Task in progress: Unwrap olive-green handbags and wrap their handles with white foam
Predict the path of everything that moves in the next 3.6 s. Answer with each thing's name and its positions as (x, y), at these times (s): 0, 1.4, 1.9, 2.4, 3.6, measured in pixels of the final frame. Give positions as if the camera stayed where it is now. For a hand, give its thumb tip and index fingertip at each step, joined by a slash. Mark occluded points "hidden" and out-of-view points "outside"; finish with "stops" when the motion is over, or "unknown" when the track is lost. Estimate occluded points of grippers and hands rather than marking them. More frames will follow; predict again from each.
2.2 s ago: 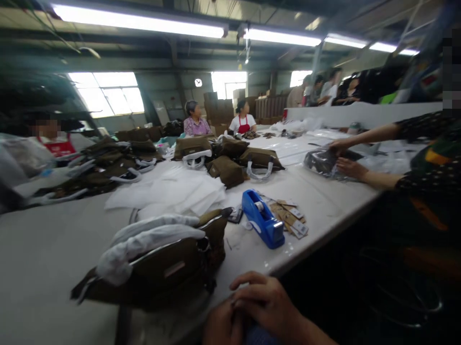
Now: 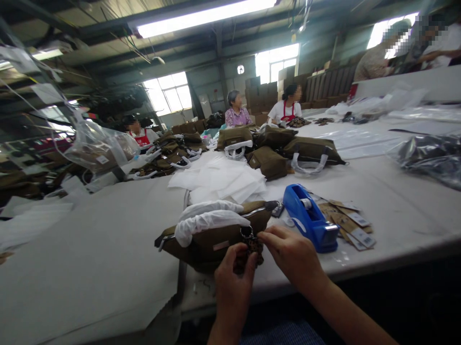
left hand: (253, 254)/(249, 249) (232, 239)/(237, 236) (244, 247)/(236, 232) (243, 249)/(240, 239) (239, 236)/(244, 232)
right hand: (265, 239)/(258, 239) (259, 241)/(257, 231) (256, 242)/(256, 236) (258, 242)/(253, 242) (255, 233)/(248, 231)

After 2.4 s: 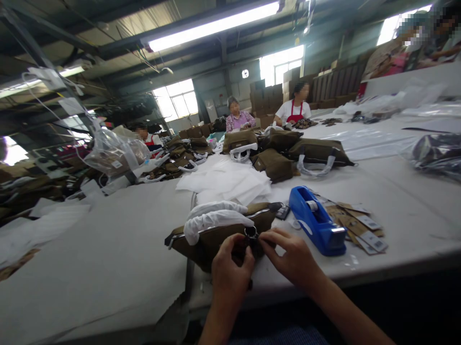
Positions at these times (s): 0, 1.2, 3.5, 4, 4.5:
olive-green handbag with wrapped handles: (216, 240) (216, 235) (223, 230) (224, 229) (216, 235)
left hand: (247, 248)/(245, 239) (244, 236)/(248, 233) unknown
right hand: (262, 242)/(257, 241) (260, 233)/(252, 231) (262, 244)/(258, 242) (262, 245)/(257, 244) (263, 247)/(257, 251)

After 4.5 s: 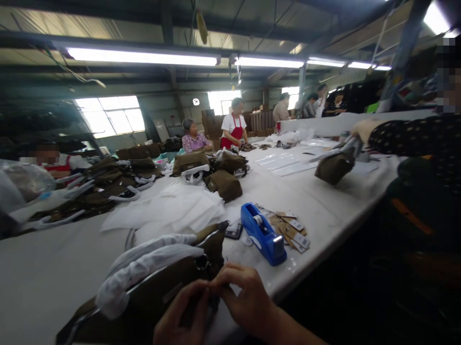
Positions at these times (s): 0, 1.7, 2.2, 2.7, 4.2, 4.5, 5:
olive-green handbag with wrapped handles: (155, 292) (165, 290) (153, 291) (142, 291) (151, 295) (153, 305) (145, 300)
leopard-print bag charm: (211, 292) (212, 296) (201, 283) (191, 272) (194, 272) (206, 298) (182, 290)
white foam sheet: hidden hidden hidden (194, 196) (237, 298) (259, 331) (222, 307)
right hand: (216, 287)/(210, 294) (243, 236)/(238, 239) (188, 202)/(188, 196) (198, 181)/(199, 180) (241, 278)/(238, 280) (241, 285)/(232, 271) (215, 271)/(211, 266)

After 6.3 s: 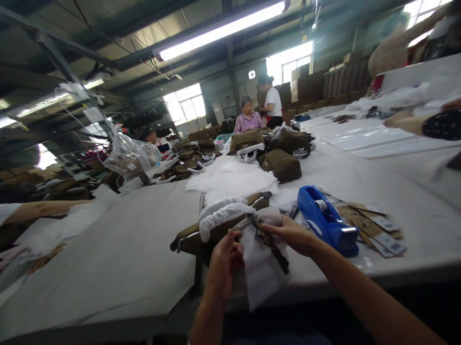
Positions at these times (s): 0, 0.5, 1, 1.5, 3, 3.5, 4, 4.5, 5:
white foam sheet: (261, 261) (262, 263) (271, 258) (271, 260) (254, 239) (254, 236) (254, 234) (252, 262) (254, 268)
left hand: (235, 230)/(243, 236) (249, 243)/(256, 239) (261, 236)/(253, 225) (259, 236)/(253, 228) (250, 241)/(243, 221) (249, 239)/(243, 221) (257, 242)/(247, 223) (251, 237)/(252, 235) (252, 241)/(256, 239)
right hand: (260, 227)/(253, 222) (262, 229)/(254, 223) (261, 230)/(261, 225) (272, 235)/(266, 230) (250, 228)/(261, 238) (249, 231)/(258, 240) (251, 233)/(260, 244) (253, 233)/(258, 244) (254, 232)/(263, 249)

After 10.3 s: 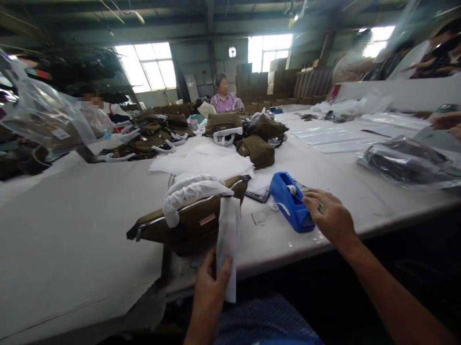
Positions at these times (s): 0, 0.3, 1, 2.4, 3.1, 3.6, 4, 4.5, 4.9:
olive-green handbag with wrapped handles: (193, 221) (193, 221) (193, 221) (193, 221) (193, 223) (190, 248) (195, 255) (188, 273) (184, 280)
white foam sheet: (228, 247) (228, 247) (226, 246) (230, 243) (236, 243) (252, 255) (260, 262) (272, 256) (276, 274)
left hand: (232, 254)/(226, 245) (233, 254)/(227, 245) (231, 253)/(226, 244) (236, 251)/(220, 233) (187, 182)/(186, 166) (183, 176)/(189, 159) (203, 201)/(196, 208) (176, 176)/(182, 198) (183, 178)/(193, 196)
right hand: (304, 199)/(301, 196) (303, 199)/(300, 199) (307, 234)/(307, 235) (229, 243)/(224, 227) (224, 192)/(219, 178) (217, 187)/(210, 185) (225, 195)/(218, 198) (227, 199)/(223, 183) (199, 194)/(186, 213)

